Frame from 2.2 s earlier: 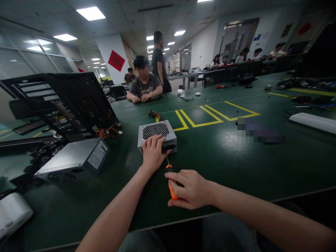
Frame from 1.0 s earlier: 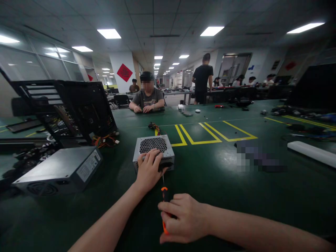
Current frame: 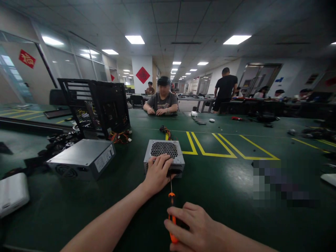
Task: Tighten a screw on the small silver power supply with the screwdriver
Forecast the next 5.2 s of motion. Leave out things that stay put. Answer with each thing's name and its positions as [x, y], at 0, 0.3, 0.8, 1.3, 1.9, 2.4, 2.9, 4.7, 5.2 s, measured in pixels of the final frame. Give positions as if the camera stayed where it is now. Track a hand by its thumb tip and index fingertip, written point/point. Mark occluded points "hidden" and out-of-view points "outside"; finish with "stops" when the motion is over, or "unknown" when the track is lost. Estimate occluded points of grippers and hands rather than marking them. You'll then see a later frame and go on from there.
right hand: [174, 249]/[167, 224] [174, 248]/[172, 224] [170, 243]/[168, 226] [170, 242]/[163, 222] [174, 241]/[165, 218] [173, 243]/[166, 219] [170, 246]/[170, 219] [169, 241]/[164, 219] [169, 241]/[164, 219]

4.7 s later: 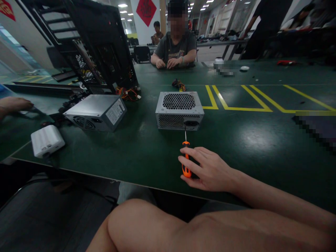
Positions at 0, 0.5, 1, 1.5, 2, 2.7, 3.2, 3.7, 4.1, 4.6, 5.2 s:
orange and black screwdriver: [186, 151] [186, 151] [186, 174] [195, 149] [199, 147] [195, 151] [195, 151] [194, 142] [194, 149] [190, 153] [187, 152]
right hand: [184, 176]/[179, 161] [184, 176]/[179, 161] [185, 177]/[179, 165] [195, 164]/[189, 159] [195, 153]/[197, 147] [193, 158]/[192, 148] [195, 158]/[193, 146] [196, 159]/[191, 149] [189, 152]/[195, 144] [191, 145]/[186, 146] [187, 147]/[181, 145]

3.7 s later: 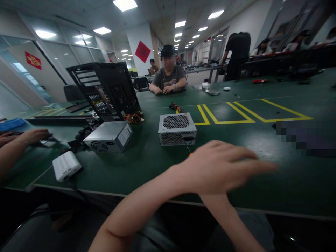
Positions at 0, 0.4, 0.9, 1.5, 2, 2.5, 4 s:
orange and black screwdriver: [191, 154] [192, 160] [190, 163] [187, 163] stops
left hand: [246, 178]/[270, 172] [181, 140]/[184, 126] [181, 141]/[184, 126] stops
right hand: [195, 168]/[190, 160] [189, 162]/[193, 156] [189, 156]/[186, 158] [187, 159]/[182, 157] [188, 159]/[184, 158] [187, 159]/[186, 159] [187, 161]/[183, 158]

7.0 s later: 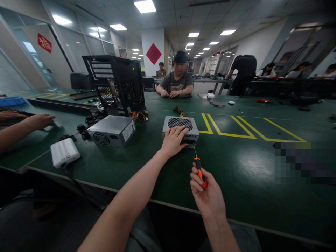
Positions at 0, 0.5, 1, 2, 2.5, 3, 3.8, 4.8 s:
orange and black screwdriver: [199, 167] [199, 167] [199, 166] [200, 166] [201, 166] [200, 166] [206, 163] [204, 165]
right hand: [200, 170]/[198, 165] [200, 170]/[198, 165] [200, 169]/[198, 165] [200, 169]/[199, 164] [203, 169]/[199, 163] [202, 169]/[200, 164] [206, 165]/[210, 166] [201, 168]/[205, 163]

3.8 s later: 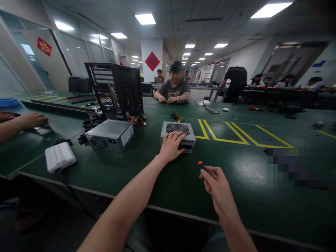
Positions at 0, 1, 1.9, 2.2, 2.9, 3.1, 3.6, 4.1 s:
right hand: [203, 170]/[206, 170] [198, 172]/[201, 168] [197, 168]/[198, 168] [200, 168]/[199, 168] [197, 170]/[198, 169] [200, 169]/[198, 168] [197, 173]/[200, 168] [208, 173]/[203, 167]

